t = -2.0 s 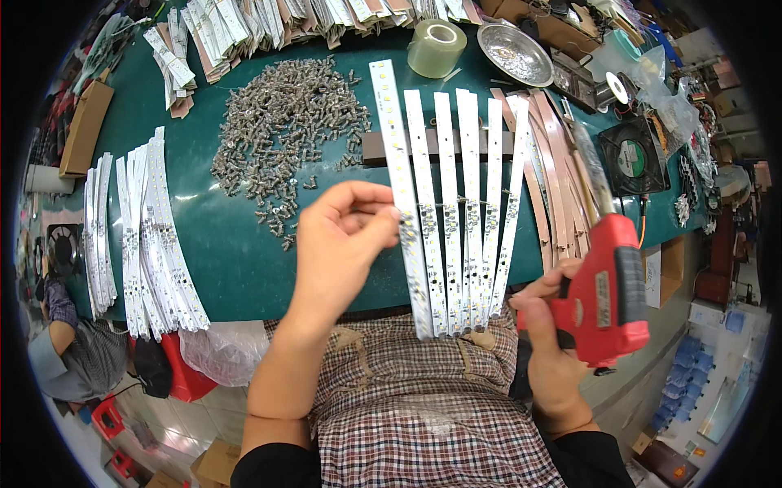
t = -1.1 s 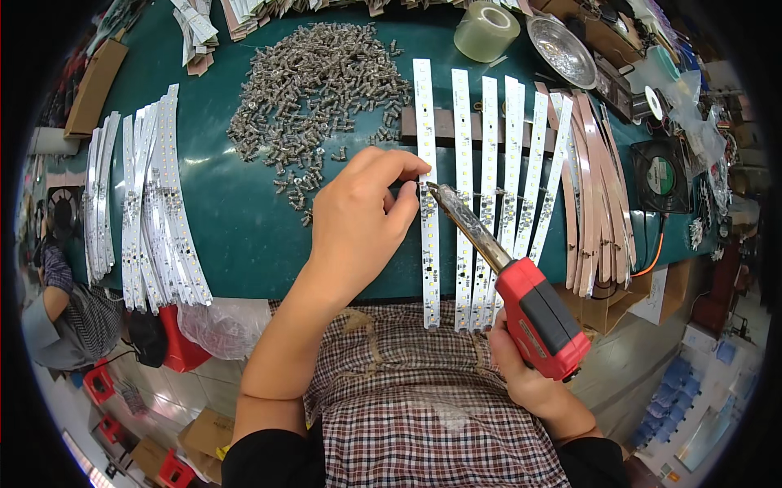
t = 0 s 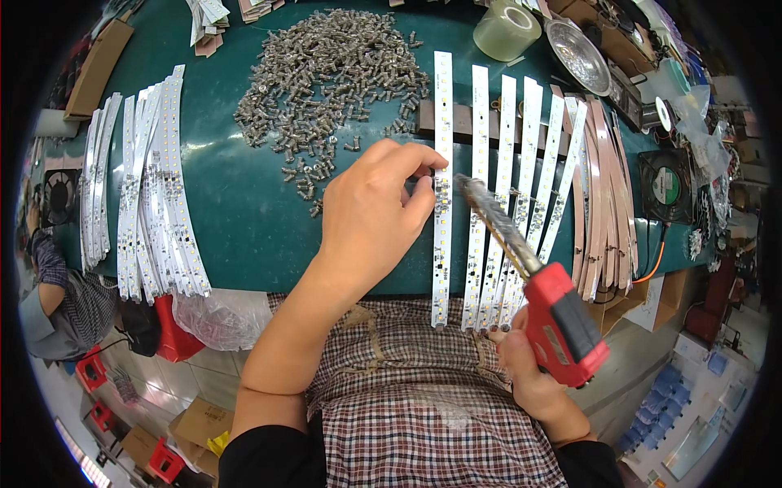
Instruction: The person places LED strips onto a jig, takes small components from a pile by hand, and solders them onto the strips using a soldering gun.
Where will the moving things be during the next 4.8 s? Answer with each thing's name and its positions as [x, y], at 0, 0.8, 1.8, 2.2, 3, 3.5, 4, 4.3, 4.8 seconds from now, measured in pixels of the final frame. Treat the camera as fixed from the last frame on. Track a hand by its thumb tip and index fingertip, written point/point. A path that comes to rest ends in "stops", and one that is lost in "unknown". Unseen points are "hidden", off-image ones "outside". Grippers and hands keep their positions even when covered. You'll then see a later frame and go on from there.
red soldering gun: [552, 299] [619, 184] [653, 201] [707, 265] [629, 263] [626, 258] [625, 259] [620, 274] [644, 321]
white LED strip: [444, 192] [444, 192] [506, 202] stops
white LED strip: hidden hidden [624, 207] [670, 220] [529, 211] [530, 211] [527, 216] [519, 220] [438, 192]
small grey capacitor: hidden hidden hidden [364, 138] [518, 243] [517, 249] [516, 248] [513, 252] [432, 191]
left hand: [420, 183]/[433, 165] [436, 203]/[434, 158] [416, 151]/[412, 143] [383, 140]/[372, 134] [508, 235]/[508, 220] [513, 237]/[512, 222] [514, 238]/[512, 229] [512, 238]/[506, 231] [437, 180]/[429, 185]
right hand: [503, 339]/[510, 325] [599, 212]/[630, 198] [633, 230]/[660, 214] [677, 259]/[688, 256] [541, 290]/[581, 254] [537, 288]/[573, 254] [533, 290]/[570, 258] [528, 293]/[553, 268] [563, 328]/[592, 307]

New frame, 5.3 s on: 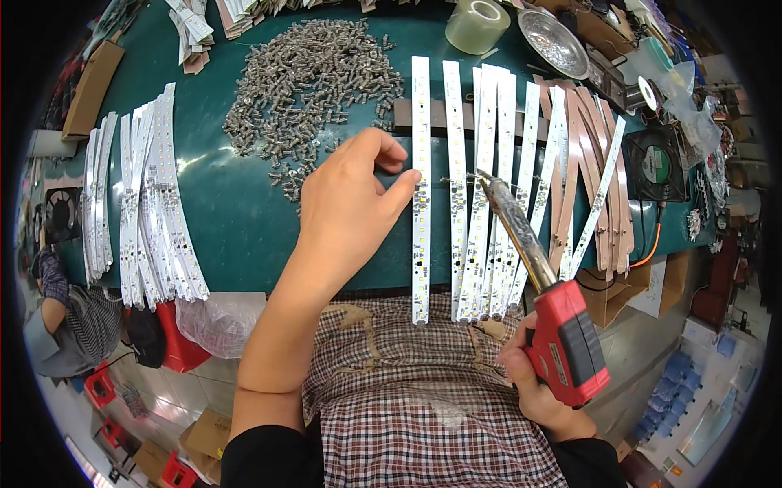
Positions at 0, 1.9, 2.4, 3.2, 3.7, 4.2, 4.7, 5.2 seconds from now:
red soldering gun: [562, 317] [527, 287] [519, 285] [527, 283] [547, 295] [674, 256] [618, 173] [682, 252]
left hand: [404, 176]/[395, 159] [405, 180]/[415, 165] [403, 181]/[413, 166] [401, 180]/[415, 165] [403, 182]/[415, 165] [393, 182]/[408, 166] [425, 209]/[426, 154] [423, 208]/[423, 158]
right hand: [501, 357]/[510, 343] [481, 329]/[489, 306] [476, 330]/[481, 315] [487, 321]/[492, 312] [492, 335]/[494, 322] [625, 252]/[645, 247] [601, 202]/[631, 186] [645, 254]/[664, 244]

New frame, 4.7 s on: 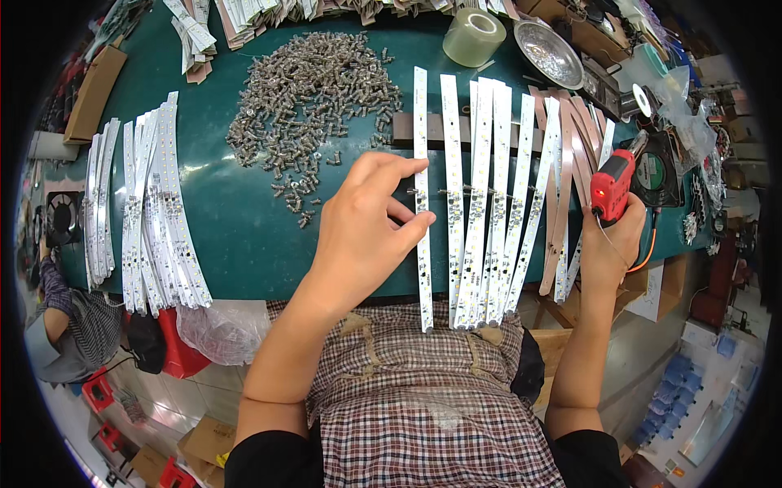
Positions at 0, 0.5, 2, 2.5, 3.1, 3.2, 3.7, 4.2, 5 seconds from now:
red soldering gun: [613, 181] [676, 257] [527, 289] [604, 305] [616, 185] [624, 185] [696, 250] [702, 291] [665, 279]
white LED strip: [422, 199] [425, 198] [426, 198] [426, 198] [426, 198] [426, 198] [429, 198] [498, 203] [501, 204]
white LED strip: [589, 210] [593, 204] [593, 204] [593, 204] [596, 209] [598, 202] [657, 208] [680, 248] [608, 243]
left hand: [424, 219]/[425, 166] [421, 218]/[422, 170] [407, 190]/[425, 170] [409, 191]/[429, 169] [405, 192]/[425, 170] [404, 193]/[424, 171] [429, 216]/[430, 164] [495, 222]/[500, 171] [334, 152]/[328, 143]
right hand: [597, 210]/[626, 194] [640, 260]/[659, 250] [487, 326]/[493, 325] [550, 323]/[557, 314] [598, 212]/[625, 199] [599, 211]/[629, 199] [648, 238]/[667, 237] [657, 300]/[676, 275] [599, 304]/[637, 263]

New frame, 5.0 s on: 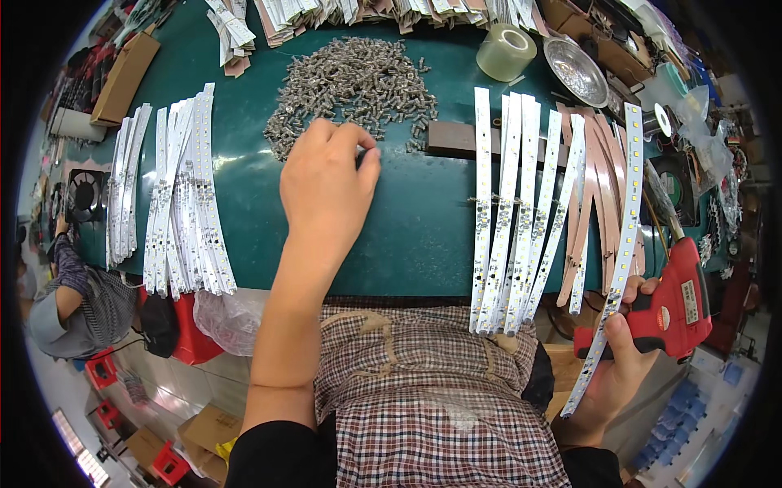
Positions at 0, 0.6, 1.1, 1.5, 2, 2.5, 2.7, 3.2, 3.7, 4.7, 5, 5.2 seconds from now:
red soldering gun: [676, 293] [667, 286] [659, 288] [654, 285] [639, 269] [616, 253] [614, 255] [608, 257] [605, 256] [596, 263] [619, 280] [641, 309]
white LED strip: [624, 256] [608, 254] [596, 256] [585, 256] [558, 255] [521, 231] [524, 230] [526, 234] [523, 236] [516, 237] [467, 213] [446, 207]
small grey capacitor: hidden hidden hidden hidden [402, 154] [500, 228] [511, 253] [513, 263] [510, 262] [505, 263] [458, 223] [437, 200]
left hand: [369, 155]/[364, 146] [396, 151]/[387, 143] [386, 162]/[379, 157] [380, 168]/[375, 159] [392, 142]/[387, 136] [484, 225]/[486, 214] [504, 247]/[499, 223] [507, 257]/[501, 234] [504, 256]/[502, 233] [501, 261]/[502, 237] [458, 215]/[459, 197] [432, 201]/[431, 186]
right hand: [613, 314]/[650, 277] [603, 316]/[634, 279] [592, 318]/[626, 280] [580, 319]/[620, 280] [559, 299]/[601, 263] [531, 281]/[559, 257] [531, 281]/[559, 257] [528, 285]/[556, 263] [524, 285]/[553, 258] [510, 296]/[539, 260] [530, 312]/[565, 274] [565, 324]/[595, 295]

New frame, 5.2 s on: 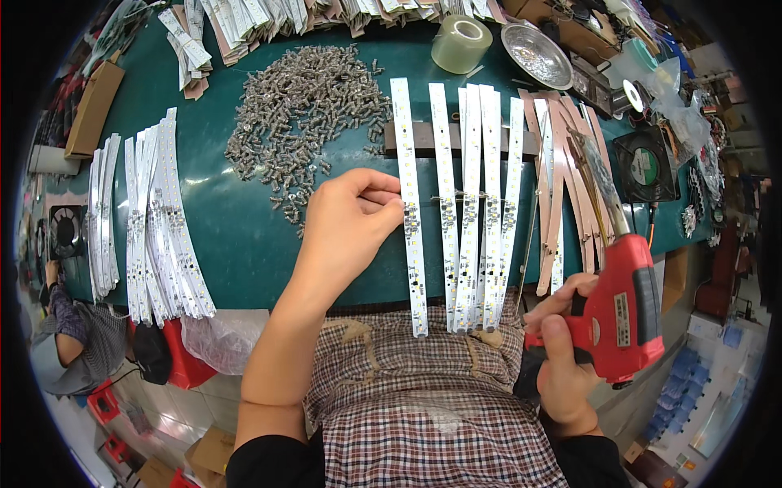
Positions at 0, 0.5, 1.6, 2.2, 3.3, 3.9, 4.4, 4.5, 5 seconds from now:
red soldering gun: [623, 293] [537, 309] [513, 294] [661, 296] [594, 173] [708, 296] [682, 293] [679, 290] [611, 267]
white LED strip: [411, 207] [412, 210] [412, 210] [412, 210] [510, 217] [511, 208] stops
white LED strip: hidden hidden hidden hidden [575, 192] [667, 236] [615, 237] [607, 236] [516, 243]
small grey capacitor: hidden hidden hidden hidden hidden hidden [324, 164] [321, 163] [463, 238]
left hand: [397, 203]/[395, 188] [391, 207]/[399, 179] [392, 206]/[405, 185] [392, 206]/[401, 188] [503, 227]/[506, 188] [431, 177]/[431, 165] [318, 171]/[308, 162] [312, 169]/[302, 160] [455, 238]/[464, 222]
right hand: [544, 315]/[573, 283] [490, 356]/[495, 336] [475, 338]/[481, 313] [612, 303]/[620, 280] [574, 203]/[601, 184] [662, 279]/[684, 267] [619, 291]/[654, 266] [611, 293]/[646, 266] [519, 300]/[555, 261]

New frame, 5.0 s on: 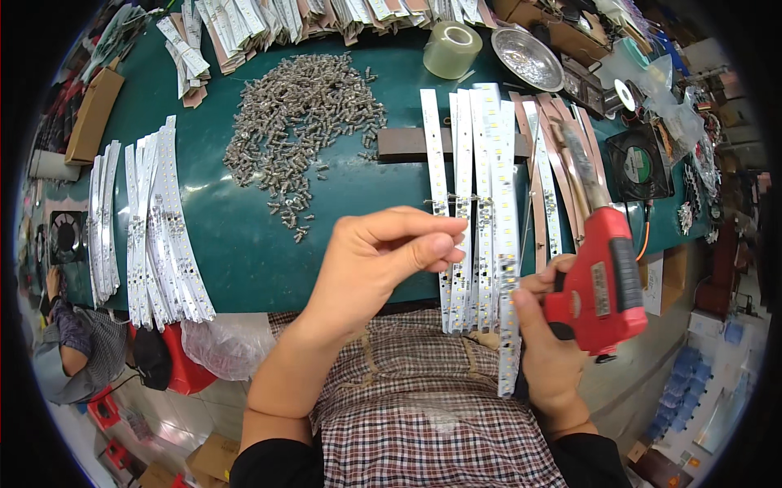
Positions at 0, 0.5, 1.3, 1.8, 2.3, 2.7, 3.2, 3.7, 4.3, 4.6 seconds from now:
red soldering gun: [604, 265] [577, 265] [558, 283] [559, 276] [564, 279] [580, 311] [517, 295] [509, 291] stops
white LED strip: [508, 244] [480, 237] [475, 242] [480, 239] [445, 225] [409, 212] stops
small grey capacitor: [456, 239] [472, 261] [469, 262] [469, 264] [438, 237] [420, 221] [399, 204] stops
left hand: [447, 239]/[457, 224] [460, 256]/[461, 247] [461, 258]/[464, 241] [463, 261]/[467, 245] [438, 232]/[436, 223] [396, 206]/[389, 190] [389, 210]/[397, 193] [391, 207]/[400, 192] unknown
right hand: [513, 300]/[547, 260] [492, 301]/[525, 264] [484, 301]/[494, 298] [480, 302]/[502, 281] [490, 301]/[514, 284] [517, 338]/[532, 313] [479, 341]/[488, 318] [471, 338]/[477, 317] stops

